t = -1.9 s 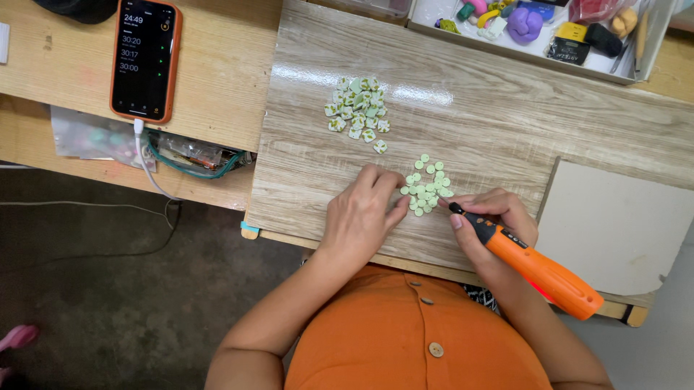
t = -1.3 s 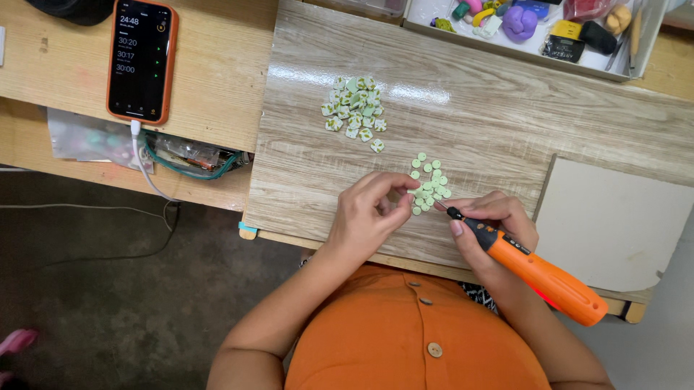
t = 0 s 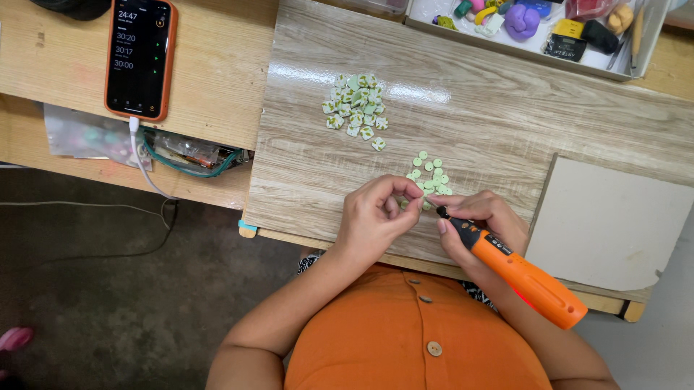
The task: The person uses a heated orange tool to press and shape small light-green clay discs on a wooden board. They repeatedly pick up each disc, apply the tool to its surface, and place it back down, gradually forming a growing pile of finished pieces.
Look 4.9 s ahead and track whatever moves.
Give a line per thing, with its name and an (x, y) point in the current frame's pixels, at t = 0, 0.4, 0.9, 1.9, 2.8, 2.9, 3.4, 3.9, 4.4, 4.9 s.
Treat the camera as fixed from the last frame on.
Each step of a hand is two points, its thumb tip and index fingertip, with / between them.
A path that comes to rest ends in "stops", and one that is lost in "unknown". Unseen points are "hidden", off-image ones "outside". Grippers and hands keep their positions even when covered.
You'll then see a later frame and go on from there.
orange pen-shaped rotary tool: (517, 271) (527, 268) (530, 267) (525, 275) (519, 269) (525, 270) (539, 258) (539, 258) (540, 259) (546, 259)
left hand: (415, 201)/(416, 194) (406, 197)/(407, 191) (404, 190)/(412, 186) (422, 198)/(420, 189) (420, 198)/(419, 191) (415, 195)/(416, 187) (409, 191)/(418, 181) (407, 198)/(406, 186) (419, 188)/(423, 175) (422, 191)/(427, 183)
right hand: (439, 219)/(452, 218) (447, 219)/(462, 216) (452, 217)/(467, 213) (446, 218)/(462, 216) (441, 215)/(456, 216) (446, 216)/(459, 215) (461, 206)/(478, 205) (461, 208)/(477, 207) (465, 210)/(480, 208) (468, 208)/(485, 208)

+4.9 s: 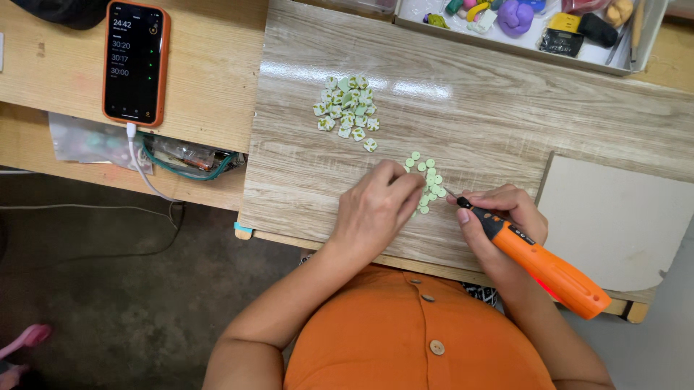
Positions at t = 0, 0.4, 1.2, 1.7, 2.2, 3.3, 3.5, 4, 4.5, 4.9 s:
orange pen-shaped rotary tool: (537, 261) (542, 261) (537, 260) (537, 258) (536, 257) (531, 263) (533, 265) (533, 268) (531, 277) (521, 280)
small light-green clay disc: hidden hidden hidden hidden hidden hidden hidden (417, 184) (424, 197) (422, 199)
left hand: (413, 192)/(418, 184) (420, 193)/(425, 183) (396, 182)/(399, 169) (408, 186)/(408, 174) (388, 180)/(392, 174) (393, 201)/(401, 199) (396, 204)/(397, 202) (403, 194)/(412, 186) (421, 203)/(422, 191) (418, 206)/(418, 194)
right hand: (458, 210)/(476, 209) (467, 207)/(484, 208) (461, 210)/(477, 209) (461, 208)/(478, 207) (458, 207)/(473, 206) (454, 213)/(470, 210) (459, 215)/(475, 213) (456, 218)/(471, 216) (448, 229)/(465, 223) (441, 227)/(457, 223)

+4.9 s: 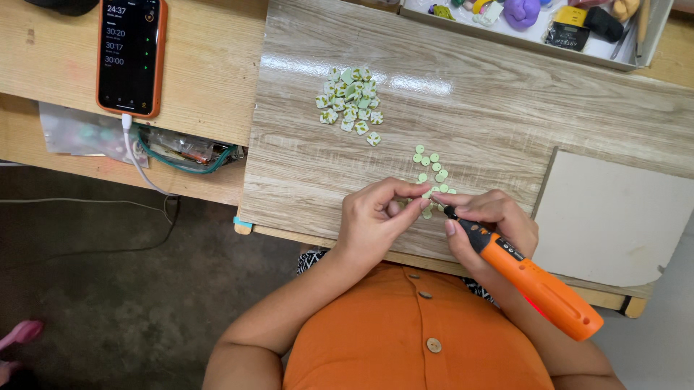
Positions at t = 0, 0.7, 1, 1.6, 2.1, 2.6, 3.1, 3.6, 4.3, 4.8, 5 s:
orange pen-shaped rotary tool: (527, 275) (529, 274) (530, 274) (541, 266) (544, 266) (540, 265) (548, 274) (546, 284) (547, 283) (553, 269) (556, 260)
left hand: (422, 201)/(422, 189) (422, 203)/(423, 193) (421, 202)/(423, 191) (396, 189)/(410, 176) (401, 199)/(399, 197) (412, 202)/(417, 203) (408, 217)/(407, 216) (389, 216)/(387, 211) (399, 215)/(398, 212) (412, 176)/(415, 169) (420, 166)/(430, 154)

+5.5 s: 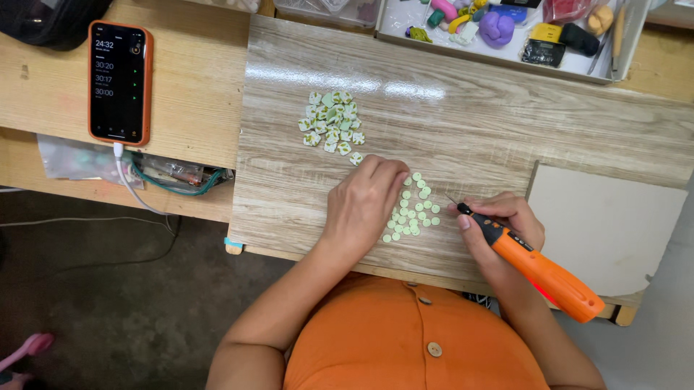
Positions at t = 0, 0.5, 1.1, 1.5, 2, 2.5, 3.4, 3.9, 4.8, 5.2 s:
orange pen-shaped rotary tool: (535, 265) (539, 265) (540, 271) (544, 276) (543, 280) (542, 288) (540, 289) (534, 285) (519, 301) (519, 301)
left hand: (406, 178)/(407, 173) (421, 203)/(423, 197) (417, 207)/(412, 205) (422, 219)/(418, 214) (413, 241)/(415, 232) (407, 224)/(417, 216) (400, 212)/(400, 209) (408, 226)/(402, 219) (410, 218)/(418, 214) (412, 220)/(418, 216)
right hand: (462, 215)/(478, 214) (468, 215)/(483, 215) (465, 222)/(481, 220) (469, 225)/(486, 224) (469, 227)/(486, 228) (466, 235)/(483, 234) (466, 236)/(481, 235) (462, 235)/(478, 233) (434, 254)/(451, 246) (434, 251)/(450, 246)

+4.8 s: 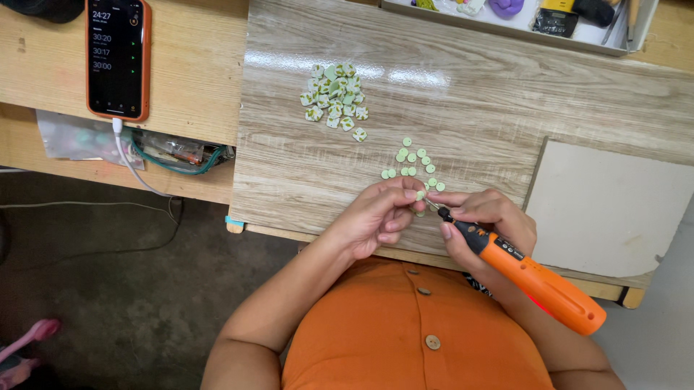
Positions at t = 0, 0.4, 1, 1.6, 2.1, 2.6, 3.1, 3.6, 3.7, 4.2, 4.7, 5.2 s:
orange pen-shaped rotary tool: (526, 273) (525, 273) (525, 272) (536, 246) (533, 238) (557, 230) (561, 217) (565, 222) (560, 222) (500, 198) (473, 185) (507, 186)
patterned light-green square clay piece: (360, 134) (360, 134) (360, 134) (360, 134) (360, 134) (360, 134) (360, 134) (360, 134) (360, 134) (360, 134) (361, 139) (391, 134)
left hand: (413, 194)/(421, 190) (416, 196)/(422, 193) (417, 199)/(423, 199) (388, 197)/(392, 185) (398, 216)/(384, 155) (418, 161)/(425, 137) (433, 171)/(424, 167) (444, 173)/(445, 175) (437, 171)/(441, 172) (358, 147)/(351, 129) (354, 150)/(356, 129) (381, 136)/(386, 118)
right hand: (438, 228)/(455, 219) (438, 224)/(454, 219) (440, 234)/(453, 223) (463, 205)/(479, 198) (458, 195)/(477, 189) (484, 184)/(502, 179) (484, 175)/(501, 171) (490, 179)/(508, 174) (485, 178)/(504, 174) (422, 163)/(437, 157) (397, 152)/(412, 144) (423, 153)/(440, 142)

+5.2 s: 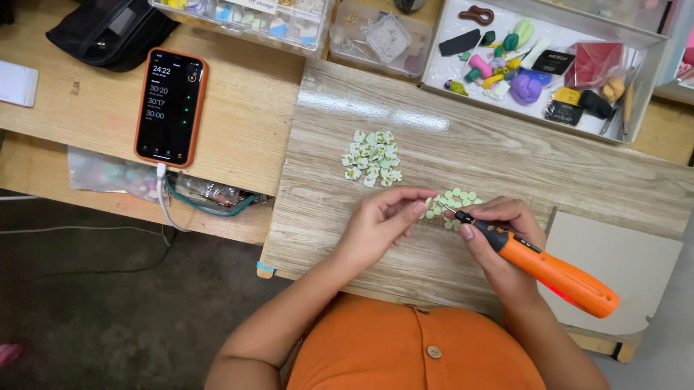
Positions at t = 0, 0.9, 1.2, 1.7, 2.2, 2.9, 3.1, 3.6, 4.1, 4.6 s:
orange pen-shaped rotary tool: (540, 265) (560, 300) (558, 301) (556, 300) (555, 299) (560, 294) (557, 291) (551, 271) (519, 250) (528, 259)
patterned light-green square clay piece: (428, 203) (442, 224) (441, 225) (442, 226) (441, 224) (443, 221) (445, 220) (444, 220) (429, 218) (429, 218)
patterned light-green square clay piece: hidden (388, 181) (388, 181) (388, 181) (388, 181) (388, 181) (388, 181) (388, 181) (394, 174) (407, 199)
left hand: (423, 207)/(428, 191) (435, 221)/(446, 212) (435, 225)/(445, 214) (434, 227)/(445, 216) (433, 224)/(445, 213) (435, 221)/(447, 209) (438, 219)/(449, 210) (439, 226)/(444, 215) (378, 189)/(387, 175) (406, 204)/(408, 193)
right hand: (461, 226)/(477, 218) (471, 248)/(489, 243) (470, 248)/(487, 245) (468, 248)/(486, 245) (469, 248)/(485, 245) (477, 246)/(494, 241) (476, 244)/(493, 238) (477, 229)/(495, 222) (442, 219)/(459, 210) (452, 222)/(470, 214)

